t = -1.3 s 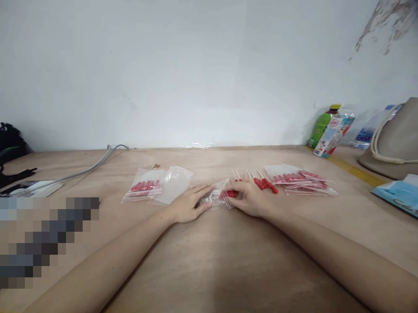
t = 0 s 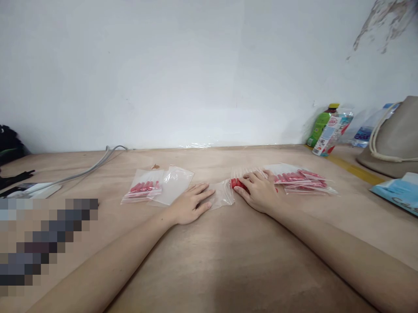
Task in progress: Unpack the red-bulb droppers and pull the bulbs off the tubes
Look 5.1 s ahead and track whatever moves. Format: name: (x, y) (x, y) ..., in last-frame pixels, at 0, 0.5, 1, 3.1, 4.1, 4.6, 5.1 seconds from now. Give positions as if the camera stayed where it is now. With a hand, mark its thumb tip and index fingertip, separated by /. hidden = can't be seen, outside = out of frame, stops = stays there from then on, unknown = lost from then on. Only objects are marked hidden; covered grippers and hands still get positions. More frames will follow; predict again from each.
clear zip bag: (219, 195) (217, 195) (209, 197) (176, 181) stops
clear zip bag: (146, 183) (146, 183) (146, 183) (159, 166) (209, 185) stops
bunch of red-bulb droppers: (146, 185) (146, 185) (146, 185) (164, 159) (215, 189) stops
left hand: (211, 204)/(215, 191) (210, 205)/(213, 191) (214, 185)/(209, 187) (161, 161)/(164, 157) (217, 197)/(219, 200) (219, 199)/(220, 202) (218, 201)/(217, 201)
right hand: (237, 186)/(239, 183) (228, 212)/(225, 211) (231, 208)/(229, 207) (232, 217)/(223, 212) (228, 199)/(224, 202) stops

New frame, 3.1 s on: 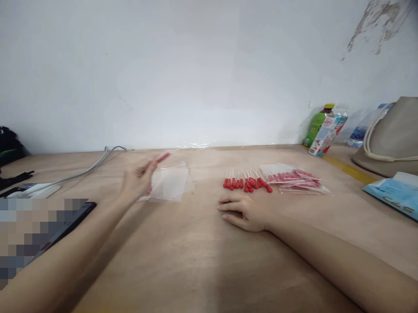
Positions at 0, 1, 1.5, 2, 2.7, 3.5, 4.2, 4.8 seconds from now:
clear zip bag: (155, 167) (204, 186) (205, 187) (205, 187) (206, 188) (214, 206) (215, 210) (213, 210)
bunch of red-bulb droppers: (161, 160) (210, 189) (211, 190) (211, 190) (210, 194) (216, 209) stops
left hand: (158, 162)/(161, 158) (213, 197)/(215, 200) (215, 199)/(216, 202) (214, 200)/(213, 201) (217, 200)/(216, 200) (210, 194)/(213, 190) (206, 218)/(215, 204) (202, 212)/(209, 199)
right hand: (227, 216)/(219, 211) (224, 198)/(220, 201) (222, 199)/(221, 202) (222, 199)/(221, 203) (223, 197)/(220, 200) (235, 214)/(237, 218) (229, 214)/(226, 206) (228, 222)/(222, 197)

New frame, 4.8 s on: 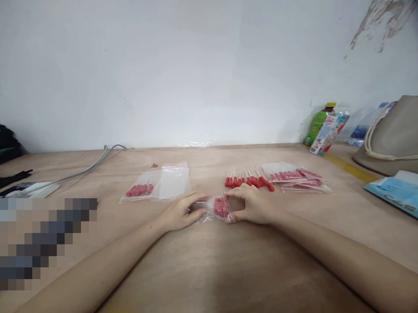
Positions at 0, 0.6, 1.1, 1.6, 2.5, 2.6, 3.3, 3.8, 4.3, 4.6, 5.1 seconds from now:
bunch of red-bulb droppers: (219, 206) (221, 203) (227, 198) (253, 165) (220, 184) stops
red-bulb dropper: hidden hidden (216, 204) (215, 211) (214, 214) (215, 213) (220, 209) (245, 163) hidden hidden hidden
left hand: (204, 211)/(211, 197) (205, 209)/(211, 198) (199, 206)/(204, 195) (195, 213)/(207, 203) (192, 215)/(209, 206) (197, 211)/(209, 206) (207, 216)/(214, 201) (206, 218)/(212, 205) (207, 220)/(219, 206) (207, 221)/(219, 207) (209, 223)/(214, 199)
right hand: (230, 220)/(224, 196) (231, 210)/(225, 204) (235, 212)/(230, 196) (256, 160)/(256, 158) (220, 189)/(214, 182) (229, 188)/(225, 183) (229, 210)/(229, 211) (251, 165)/(251, 163) (221, 182)/(218, 176) (221, 181)/(219, 180) (233, 218)/(224, 214)

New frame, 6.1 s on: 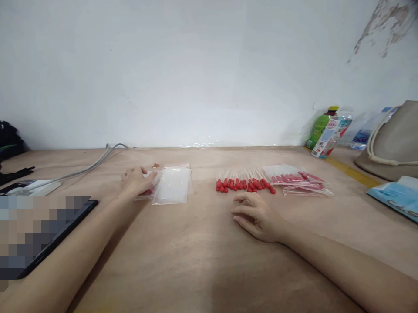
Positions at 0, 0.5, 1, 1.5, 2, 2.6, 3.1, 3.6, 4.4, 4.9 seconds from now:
clear zip bag: (145, 184) (139, 161) (213, 211) (212, 217) (214, 214) (212, 219) (211, 219) (211, 218) (211, 218) (212, 214)
bunch of red-bulb droppers: (147, 190) (141, 162) (219, 212) (218, 212) (219, 213) stops
left hand: (156, 173)/(145, 176) (137, 154)/(132, 146) (218, 226)/(210, 200) (186, 191)/(188, 182) (224, 211)/(234, 206) (225, 208)/(234, 205) (225, 207)/(232, 208) (225, 207)/(234, 206) (226, 208)/(232, 209) (224, 207)/(227, 211)
right hand: (239, 219)/(233, 215) (239, 218)/(233, 215) (237, 214)/(234, 210) (230, 210)/(238, 215) (230, 204)/(228, 209) (227, 209)/(230, 215) (231, 209)/(229, 215) (227, 209)/(230, 216) (229, 213)/(233, 219) (232, 209)/(233, 210)

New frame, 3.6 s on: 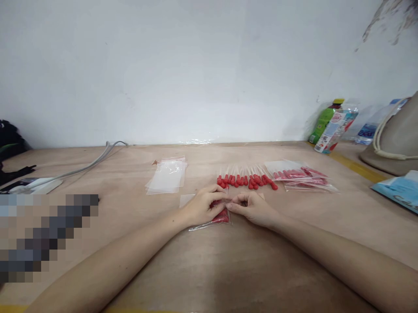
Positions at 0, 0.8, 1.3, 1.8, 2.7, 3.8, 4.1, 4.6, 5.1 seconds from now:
clear zip bag: (211, 215) (211, 214) (212, 211) (213, 210) (212, 209) (215, 206) (214, 207) (211, 202) (211, 202)
bunch of red-bulb droppers: (219, 213) (219, 213) (219, 212) (219, 212) (218, 212) (216, 206) (218, 205) (232, 192) (254, 163)
small bunch of red-bulb droppers: (217, 220) (218, 219) (218, 217) (218, 217) (218, 217) (215, 211) (212, 209) (212, 206) (211, 204)
left hand: (225, 203)/(234, 202) (226, 204)/(233, 205) (224, 204)/(228, 207) (223, 202)/(224, 208) (220, 203)/(222, 211) (211, 217)/(214, 195) (212, 215)/(216, 196) (208, 212)/(210, 198) (209, 213)/(210, 198)
right hand: (227, 205)/(231, 212) (229, 209)/(233, 215) (233, 206)/(233, 206) (233, 203)/(232, 207) (232, 205)/(230, 210) (227, 210)/(225, 204) (221, 212)/(215, 200) (238, 191)/(234, 186) (256, 166)/(251, 160)

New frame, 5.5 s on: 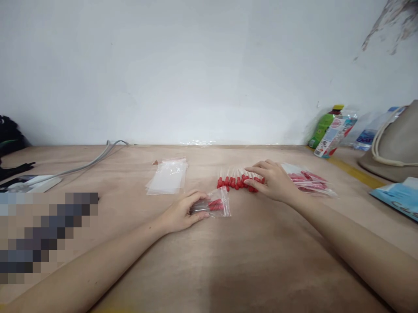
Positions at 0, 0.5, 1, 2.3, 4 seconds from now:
clear zip bag: (211, 204) (217, 212) (216, 212) (209, 212) (166, 176)
clear zip bag of red-bulb droppers: (294, 173) (294, 173) (294, 173) (294, 173) (283, 174)
small bunch of red-bulb droppers: (212, 206) (218, 212) (233, 207) hidden hidden
left hand: (209, 215)/(211, 200) (212, 221)/(215, 204) (211, 229)/(221, 202) (212, 250)/(228, 224) (186, 187)/(184, 182)
right hand: (247, 181)/(245, 172) (225, 216)/(222, 209) (234, 212)/(234, 207) (232, 227)/(224, 214) (292, 166)/(295, 172)

